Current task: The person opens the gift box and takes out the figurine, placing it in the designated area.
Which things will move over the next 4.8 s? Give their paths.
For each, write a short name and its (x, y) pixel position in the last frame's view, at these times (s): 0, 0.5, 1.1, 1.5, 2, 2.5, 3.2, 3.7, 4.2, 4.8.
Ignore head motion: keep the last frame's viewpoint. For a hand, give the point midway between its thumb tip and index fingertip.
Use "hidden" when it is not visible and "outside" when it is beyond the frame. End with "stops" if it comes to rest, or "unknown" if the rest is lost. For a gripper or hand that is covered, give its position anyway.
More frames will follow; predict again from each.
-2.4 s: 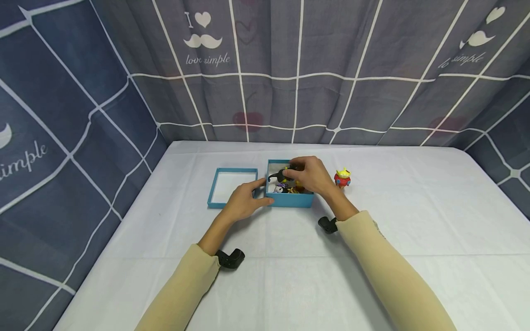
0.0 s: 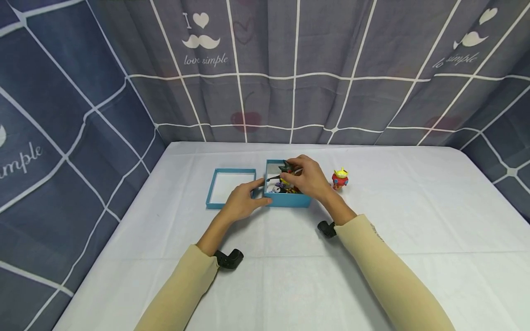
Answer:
black and yellow cat figurine: (287, 172) (287, 170) (288, 170) (289, 168) (294, 168) (304, 170) (330, 174) (347, 176) (360, 179) (381, 177)
right hand: (281, 169) (281, 168) (281, 168) (284, 166) (289, 165) (298, 169) (326, 173) (344, 175) (359, 178) (383, 175)

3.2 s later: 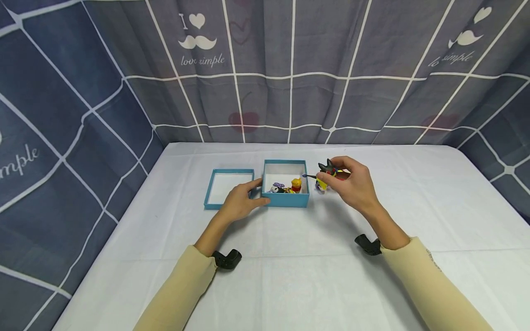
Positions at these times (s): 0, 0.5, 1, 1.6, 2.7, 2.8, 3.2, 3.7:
black and yellow cat figurine: (326, 173) (343, 175) (357, 179) (378, 176) (363, 180) (363, 180) (360, 181) (359, 182)
right hand: (323, 172) (341, 174) (355, 177) (379, 174) (363, 178) (362, 179) stops

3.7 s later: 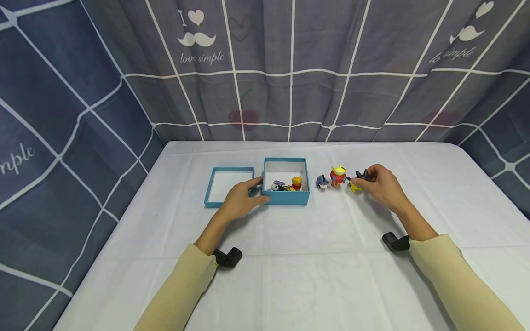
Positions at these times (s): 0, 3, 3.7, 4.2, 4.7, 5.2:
right hand: (360, 178) (340, 169) (311, 180) (290, 186) (281, 185) (280, 183)

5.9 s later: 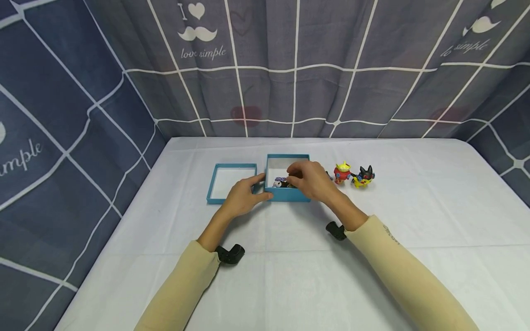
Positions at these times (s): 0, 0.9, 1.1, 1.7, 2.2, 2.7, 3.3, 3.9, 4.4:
small green, white and red figurine: (291, 186) (291, 186) (291, 186) (291, 186) (293, 184) (293, 183) (295, 179) (301, 175) (315, 178)
right hand: (285, 177) (292, 175) (291, 176) (288, 179) (288, 180) (288, 179) (291, 172) (301, 167) (315, 170)

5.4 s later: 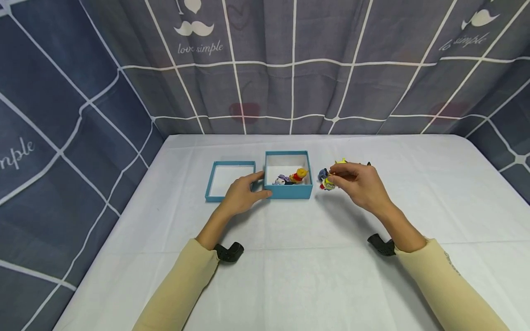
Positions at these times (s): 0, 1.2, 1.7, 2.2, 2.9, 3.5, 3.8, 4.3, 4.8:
right hand: (330, 176) (328, 185) (329, 185) (329, 185) (329, 184) (329, 180) (324, 177) (309, 173) (299, 168)

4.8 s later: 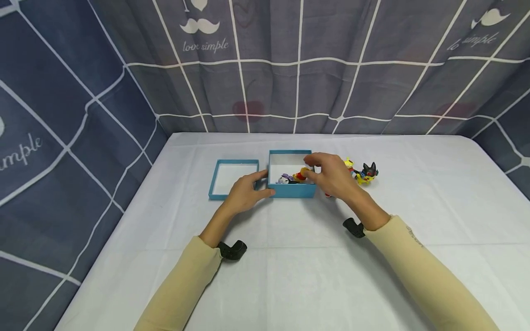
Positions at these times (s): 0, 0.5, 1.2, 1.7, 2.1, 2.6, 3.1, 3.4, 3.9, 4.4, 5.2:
yellow Winnie the Pooh figurine in red shirt: (301, 175) (300, 176) (298, 174) (298, 173) (297, 173) (296, 172) (295, 170) stops
right hand: (303, 167) (299, 167) (293, 168) (293, 165) (292, 167) (290, 170) (288, 168) (289, 166) (292, 162) (288, 165) (285, 172)

